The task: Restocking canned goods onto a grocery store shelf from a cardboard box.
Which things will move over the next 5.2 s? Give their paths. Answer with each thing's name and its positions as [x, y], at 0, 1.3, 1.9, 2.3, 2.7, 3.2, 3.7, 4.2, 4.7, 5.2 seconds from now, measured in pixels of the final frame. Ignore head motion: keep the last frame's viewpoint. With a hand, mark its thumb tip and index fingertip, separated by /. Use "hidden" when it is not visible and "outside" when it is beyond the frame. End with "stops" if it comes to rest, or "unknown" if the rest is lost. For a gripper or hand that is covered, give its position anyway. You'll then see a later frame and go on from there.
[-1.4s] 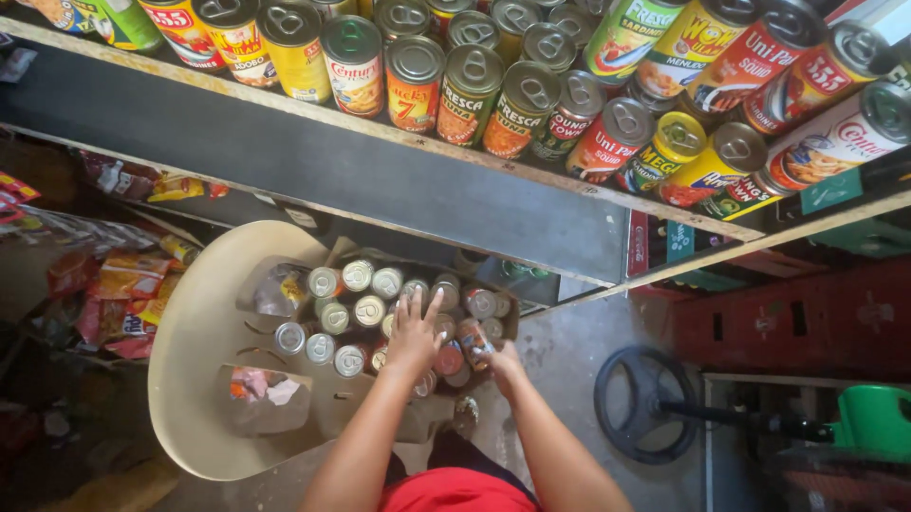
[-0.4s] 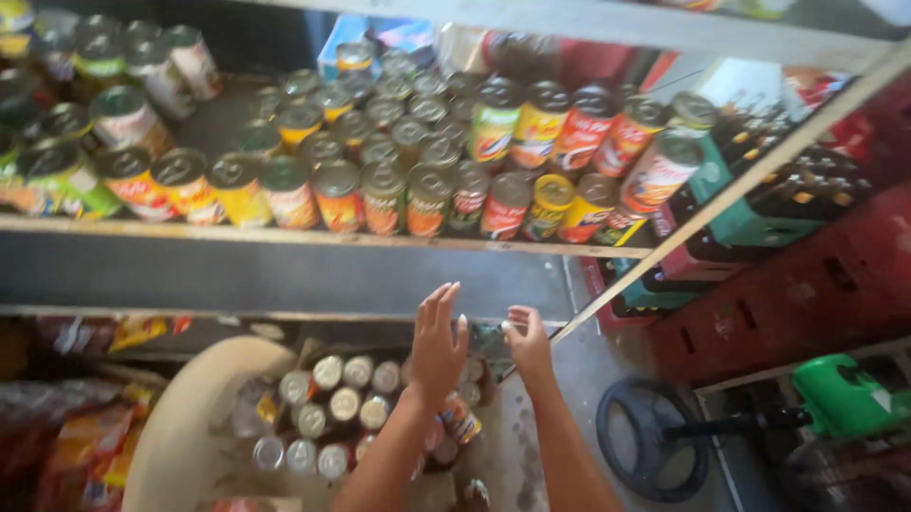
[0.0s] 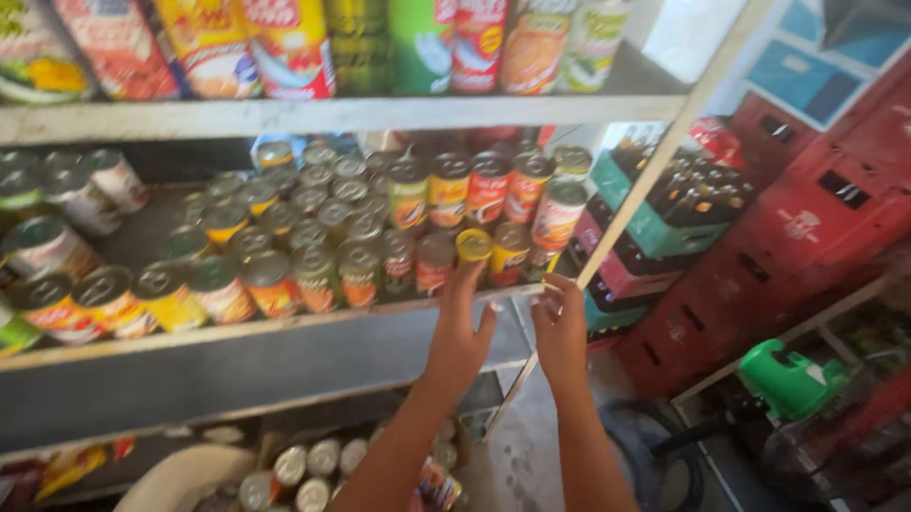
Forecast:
white Century tuna can: [559, 213] [563, 212] [526, 271] [476, 344] [447, 399] [442, 435] [403, 465] [406, 488] [412, 492] [418, 502]
left hand: [490, 307]/[475, 262] [565, 235]/[544, 198] [518, 307]/[504, 257] [463, 389]/[459, 334] [447, 490]/[456, 467] [440, 497]/[443, 473] [383, 483]/[377, 446] [397, 495]/[386, 449] [407, 508]/[403, 454] [407, 458]/[392, 415]
right hand: [536, 307]/[549, 279] [561, 240]/[582, 201] [527, 302]/[535, 269] [479, 352]/[490, 320] [443, 420]/[456, 384] [440, 455]/[452, 422] [408, 480]/[414, 441] [415, 511]/[425, 479] outside/[427, 469] [454, 450]/[450, 435]

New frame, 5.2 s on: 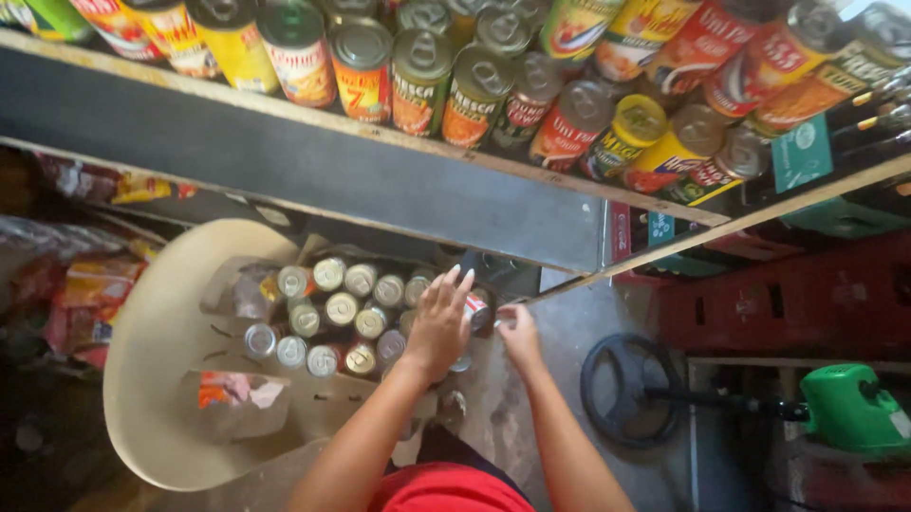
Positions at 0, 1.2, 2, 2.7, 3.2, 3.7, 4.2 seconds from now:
green Fresca sardines can: [572, 26] outside outside [513, 180] [459, 263] [347, 314] [325, 338]
left hand: [466, 318]/[467, 273] [631, 16]/outside [655, 18]/outside [518, 218]/[496, 142] [429, 294]/[416, 238] [295, 350]/[284, 333] [319, 345]/[331, 342]
right hand: [500, 322]/[502, 308] [682, 39]/outside [688, 43]/outside [514, 229]/[561, 145] [447, 285]/[459, 237] [334, 333]/[333, 288] [331, 346]/[315, 320]

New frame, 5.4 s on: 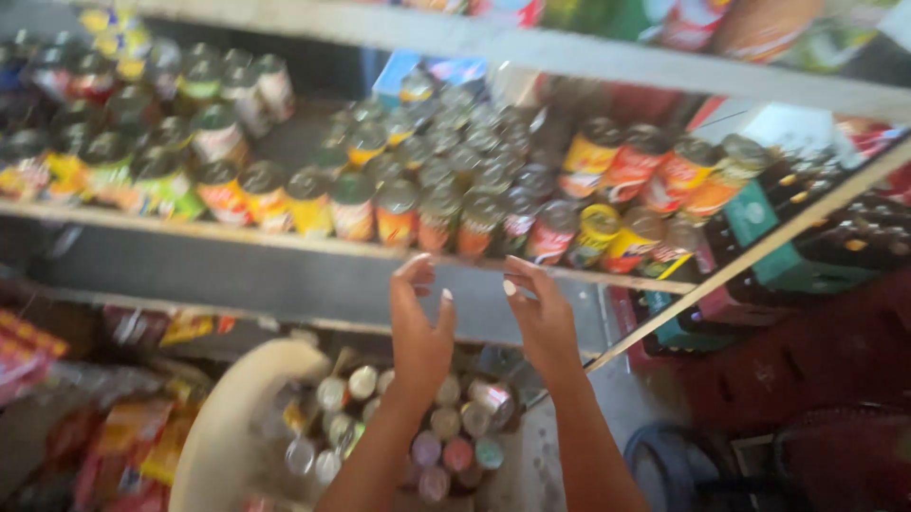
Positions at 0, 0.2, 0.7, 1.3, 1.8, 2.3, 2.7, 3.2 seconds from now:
green Fresca sardines can: hidden hidden hidden hidden hidden hidden [352, 426] [375, 431]
yellow Wow Ulam can: [589, 156] [589, 156] [589, 156] [588, 155] [599, 164] [500, 262] [413, 328] [421, 373]
left hand: [443, 294]/[424, 257] [507, 264]/[492, 221] [571, 176]/[559, 128] [603, 174]/[573, 129] [619, 182]/[598, 125] [497, 289]/[479, 229] [367, 369]/[339, 321] [383, 431]/[369, 404]
right hand: [510, 292]/[514, 262] [570, 262]/[580, 229] [621, 208]/[631, 171] [613, 193]/[626, 162] [631, 208]/[652, 169] [491, 290]/[521, 221] [397, 347]/[408, 304] [405, 384]/[422, 352]

